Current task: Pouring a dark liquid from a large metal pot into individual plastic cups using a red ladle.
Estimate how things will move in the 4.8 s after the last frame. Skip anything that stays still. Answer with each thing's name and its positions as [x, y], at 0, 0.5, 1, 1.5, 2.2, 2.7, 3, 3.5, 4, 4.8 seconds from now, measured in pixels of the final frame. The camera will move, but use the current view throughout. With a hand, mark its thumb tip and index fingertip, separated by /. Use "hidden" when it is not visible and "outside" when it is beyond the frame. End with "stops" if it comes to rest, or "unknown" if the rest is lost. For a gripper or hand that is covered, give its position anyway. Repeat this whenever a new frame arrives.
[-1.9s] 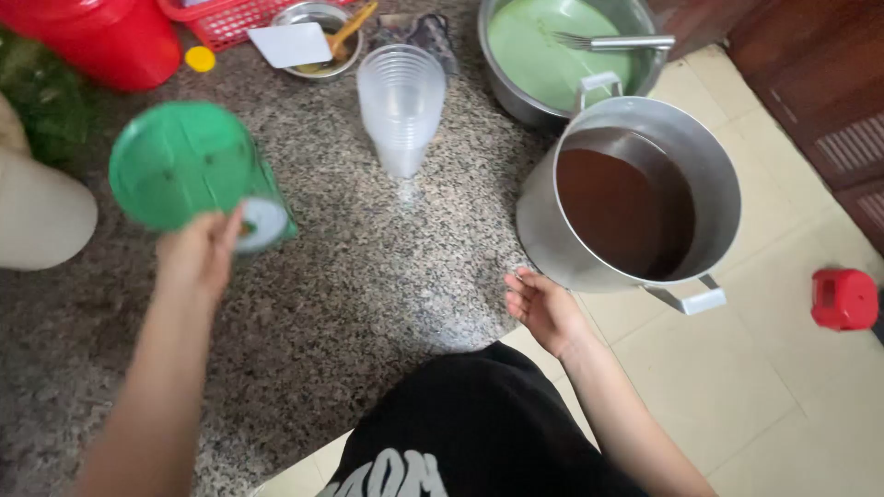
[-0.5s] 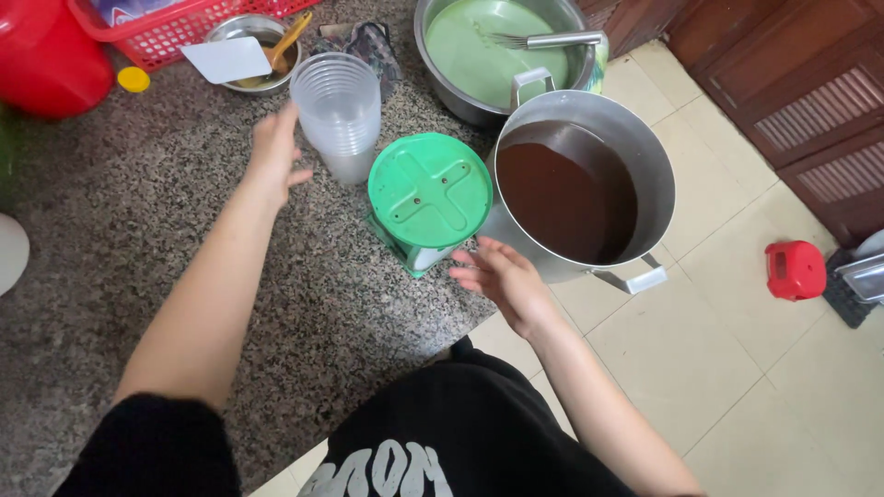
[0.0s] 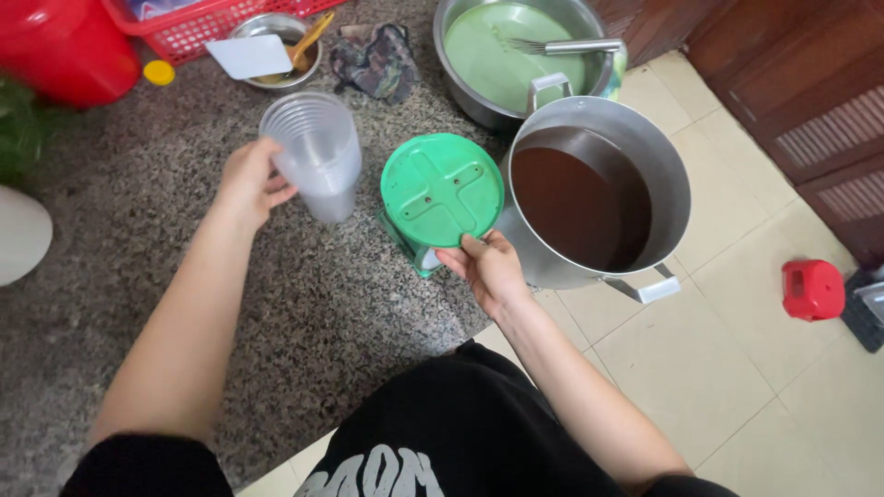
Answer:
green kitchen scale: [439, 202] [436, 184] [444, 187] [277, 254] stops
stack of clear plastic cups: [316, 155] [305, 182] [311, 186] [147, 284] stops
left hand: [280, 148]/[286, 145] [273, 198]/[278, 195] [286, 203]/[287, 197] [314, 257]/[299, 250] [791, 351]/[796, 338] [822, 274]/[816, 271] outside [755, 108]/[749, 107] [807, 42]/[798, 46] [815, 64]/[793, 72]
right hand: [466, 234]/[465, 228] [450, 221]/[451, 217] [459, 220]/[462, 213] [521, 294]/[507, 282] [836, 392]/[818, 377] outside/[868, 397] [875, 399]/[860, 392] outside outside outside

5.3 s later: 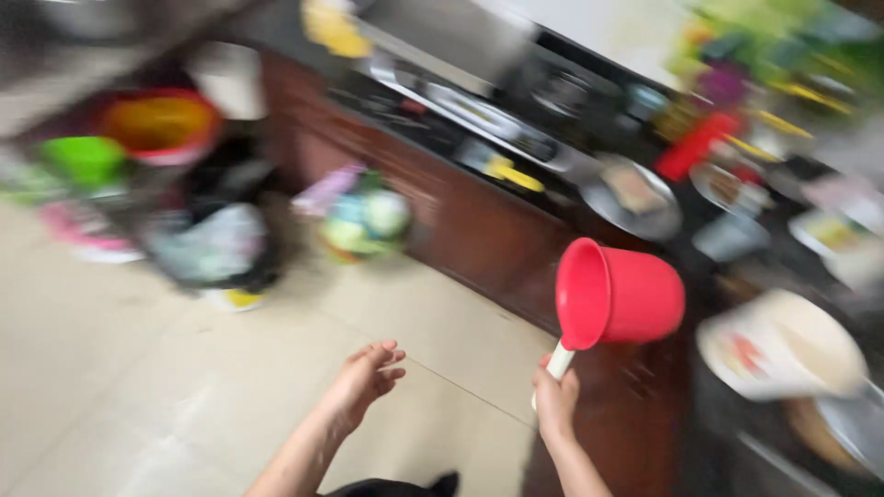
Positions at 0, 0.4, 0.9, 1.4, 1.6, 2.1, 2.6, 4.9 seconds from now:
red ladle with white handle: [616, 295] [353, 274] [181, 167] [64, 34] [74, 31] [22, 26] outside hidden
left hand: [388, 345]/[396, 348] [114, 476]/[134, 463] outside outside outside outside [20, 20]/[36, 24] [99, 28]/[120, 18]
right hand: [538, 372]/[542, 362] [357, 339]/[356, 325] [168, 228]/[177, 224] [46, 92]/[61, 89] [65, 73]/[86, 73] [63, 60]/[89, 68] [56, 64]/[59, 71] unknown

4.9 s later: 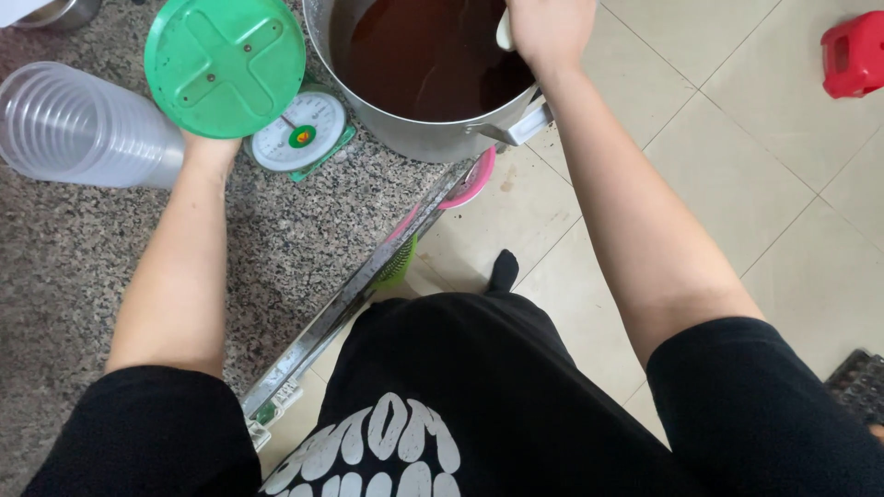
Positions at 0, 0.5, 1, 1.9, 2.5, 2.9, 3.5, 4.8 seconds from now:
red ladle with white handle: hidden hidden [508, 32] outside outside outside [408, 3] outside
clear plastic cup: hidden hidden hidden [30, 129] outside [77, 36] [139, 1] outside
left hand: [250, 76]/[221, 45] [250, 72]/[217, 41] [257, 77]/[220, 42] [93, 165]/[87, 161] outside [92, 89]/[82, 85] [89, 59]/[78, 41] outside/[141, 15]

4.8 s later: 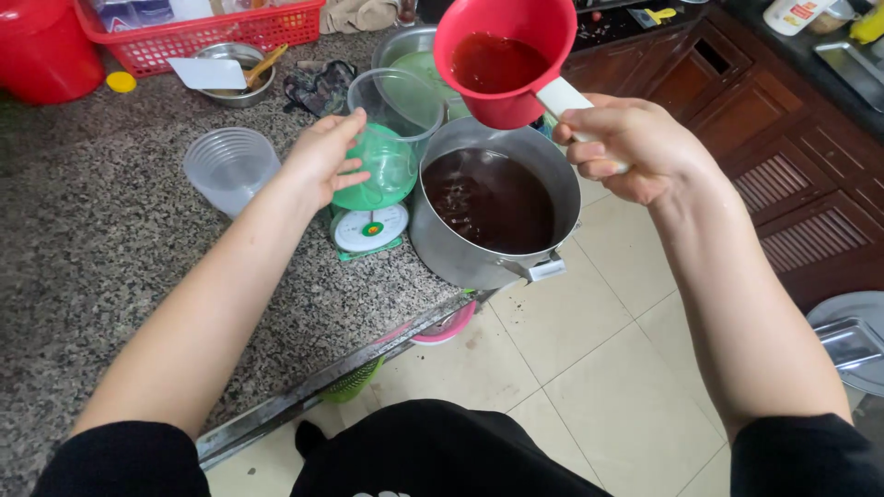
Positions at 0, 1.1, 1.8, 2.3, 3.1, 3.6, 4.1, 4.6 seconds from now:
red ladle with white handle: [506, 58] [482, 63] [458, 86] hidden hidden hidden [498, 107] [508, 169]
left hand: [361, 112]/[362, 127] [350, 119]/[357, 138] [349, 129]/[345, 137] [349, 138]/[347, 142] [350, 152]/[346, 139] [350, 152]/[347, 139] [341, 125]/[347, 129] [352, 118]/[355, 106]
right hand: [570, 119]/[557, 111] [535, 111]/[517, 83] [524, 103]/[523, 106] [519, 98]/[517, 109] [514, 106]/[516, 121] [515, 107]/[517, 122] [562, 101]/[553, 97] [544, 191]/[538, 191]

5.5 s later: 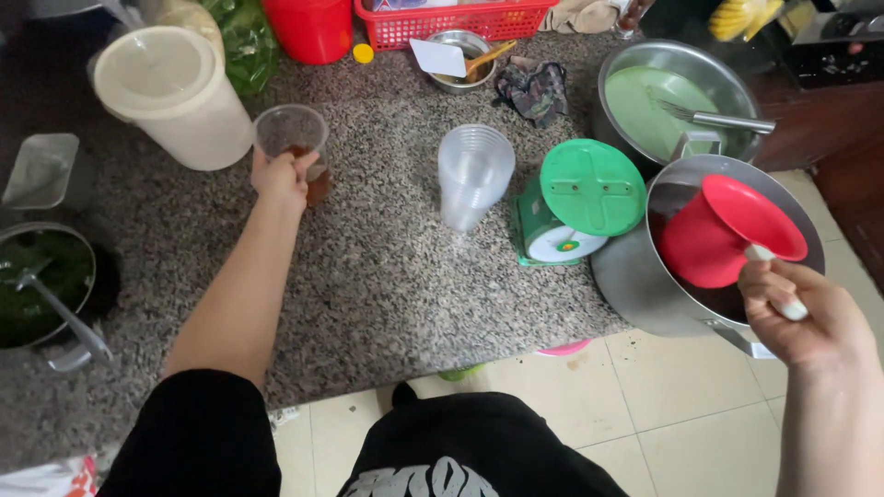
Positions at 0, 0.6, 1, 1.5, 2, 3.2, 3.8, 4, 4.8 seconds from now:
stack of clear plastic cups: [472, 173] [472, 173] [472, 173] [472, 173] [472, 173] [472, 173] [472, 173] [497, 209] [543, 217]
red ladle with white handle: [729, 232] [727, 238] [734, 233] [746, 239] [749, 236] [762, 251] [817, 260] [842, 272] [789, 271]
clear plastic cup: [294, 149] [289, 105] [290, 127] stops
clear plastic cup: hidden hidden hidden hidden hidden hidden hidden [486, 191] [507, 132]
white lidded plastic container: [175, 97] [175, 97] [191, 97] [156, 91] [139, 93] [165, 132] [165, 132] [165, 132] hidden
left hand: [295, 159]/[260, 134] [287, 116]/[265, 115] [202, 107]/[214, 123] [127, 101]/[137, 122] [138, 117]/[174, 128] [337, 151]/[337, 155] [461, 173]/[455, 163] [453, 179]/[445, 166] [480, 110]/[468, 115]
right hand: [775, 262]/[757, 255] [749, 256]/[746, 255] [771, 254]/[775, 262] [781, 257]/[786, 259] [791, 251]/[791, 257] [791, 270]/[789, 271] [836, 307]/[824, 300] [858, 324]/[848, 320] [801, 341]/[792, 322]

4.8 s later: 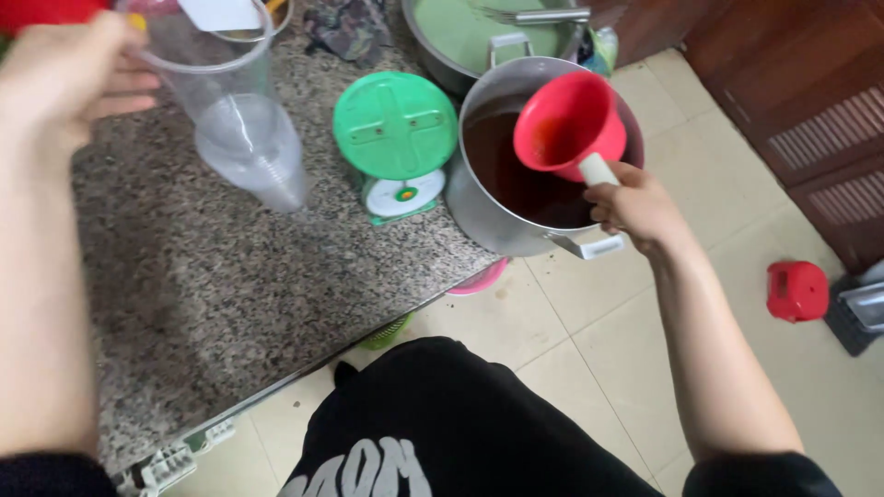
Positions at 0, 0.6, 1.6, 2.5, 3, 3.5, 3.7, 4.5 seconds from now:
red ladle with white handle: [569, 126] [523, 158] outside outside [563, 4] [548, 21] [538, 28] [523, 37]
clear plastic cup: [211, 58] [404, 72] [433, 75] [430, 76] stops
left hand: [143, 39]/[150, 49] [350, 69]/[350, 77] [400, 62]/[398, 77] [398, 64]/[404, 78] [396, 65]/[400, 83] [392, 70]/[397, 80] [392, 70]/[396, 80] [388, 77]/[393, 81]
right hand: [592, 192]/[586, 176] [564, 212]/[547, 197] [700, 120]/[675, 81] [625, 94]/[610, 26] [623, 95]/[611, 23] [613, 98]/[605, 24] [610, 94]/[599, 22] [593, 92]/[574, 41]

